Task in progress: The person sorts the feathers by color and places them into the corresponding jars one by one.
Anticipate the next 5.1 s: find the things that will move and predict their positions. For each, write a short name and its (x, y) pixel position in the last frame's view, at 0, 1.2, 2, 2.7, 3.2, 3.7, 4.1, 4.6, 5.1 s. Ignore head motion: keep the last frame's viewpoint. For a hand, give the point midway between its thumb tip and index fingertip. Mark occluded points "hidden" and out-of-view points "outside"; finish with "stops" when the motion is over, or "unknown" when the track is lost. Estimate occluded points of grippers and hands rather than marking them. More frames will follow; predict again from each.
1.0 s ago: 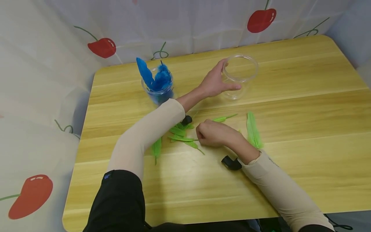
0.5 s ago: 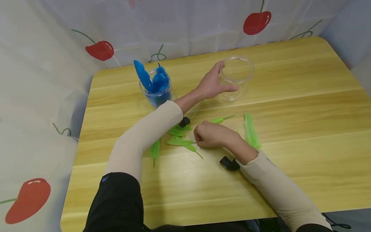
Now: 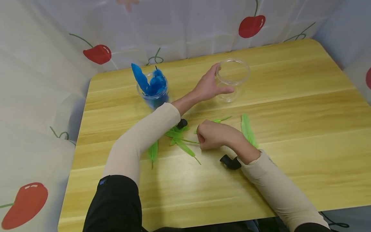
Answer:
slender green feather: (182, 139) (240, 75) (236, 79) (228, 92) stops
large green feather: (248, 131) (248, 131) (248, 131) (248, 131) (248, 131) (248, 131) (247, 133) (250, 130) (255, 100)
right hand: (209, 142) (268, 73) (253, 76) (258, 76) (254, 98) (247, 111) (244, 117) (248, 112) (269, 86)

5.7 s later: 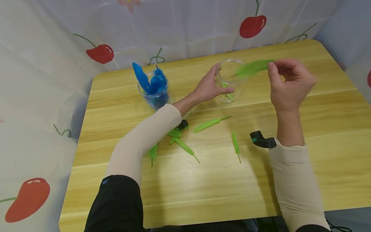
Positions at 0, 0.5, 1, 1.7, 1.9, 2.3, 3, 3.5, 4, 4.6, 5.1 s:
large green feather: (252, 68) (237, 82) (239, 80) (239, 80) (239, 80) (239, 80) (239, 80) (239, 80) (239, 80) hidden hidden
long narrow green feather: (209, 124) (209, 124) (209, 124) (208, 125) (208, 124) (206, 123) (221, 110) (249, 58) (256, 58) (232, 82) (238, 74)
right hand: (273, 64) (250, 74) (234, 101) (221, 117) (222, 118) (222, 121) (235, 113) (248, 77) (248, 69) (247, 71) (245, 88)

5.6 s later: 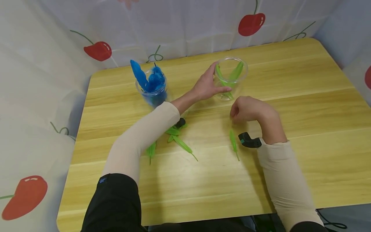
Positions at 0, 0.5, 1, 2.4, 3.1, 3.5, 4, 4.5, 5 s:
small green feather: (234, 142) (233, 143) (232, 141) (252, 66) (239, 73) (234, 79) hidden hidden hidden
right hand: (235, 120) (234, 131) (232, 128) (267, 62) (250, 68) (246, 71) (215, 110) (189, 140) (183, 144)

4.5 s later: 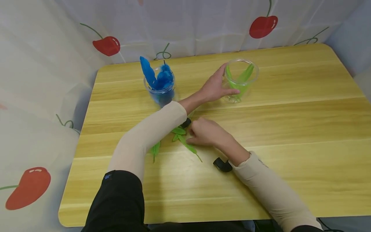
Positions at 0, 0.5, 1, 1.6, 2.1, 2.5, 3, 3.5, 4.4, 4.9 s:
green feather with long quill: (188, 146) (192, 150) (190, 145) (221, 121) (257, 70) (256, 71) (244, 79) hidden hidden hidden
right hand: (195, 140) (189, 145) (197, 145) (218, 117) (256, 72) (262, 69) (258, 71) (227, 90) (188, 139) (184, 140)

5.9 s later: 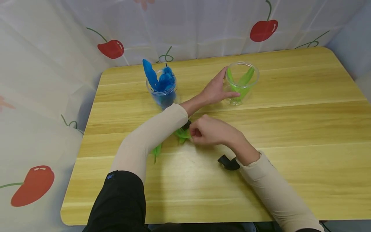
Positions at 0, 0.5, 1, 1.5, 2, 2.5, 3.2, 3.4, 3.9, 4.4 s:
short green feather: (184, 138) (215, 123) (260, 75) (256, 76) (245, 86) hidden hidden hidden hidden hidden
narrow green feather: (183, 134) (198, 131) (198, 131) (198, 131) (198, 131) (198, 131) (198, 131) (198, 131) (195, 128) (203, 125)
right hand: (197, 138) (226, 119) (275, 78) (269, 77) (260, 74) (238, 93) (210, 130) (210, 137) (207, 134) (216, 128)

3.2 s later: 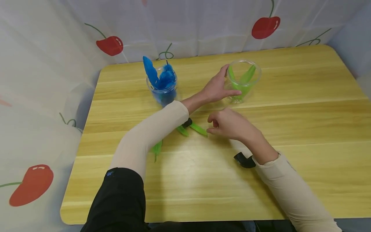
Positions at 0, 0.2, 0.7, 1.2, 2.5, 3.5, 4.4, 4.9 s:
narrow green feather: (198, 130) (198, 130) (196, 127) (204, 124) (263, 74) (241, 85) hidden hidden
right hand: (211, 129) (211, 135) (207, 133) (217, 126) (277, 74) (242, 98) (201, 131) (194, 131)

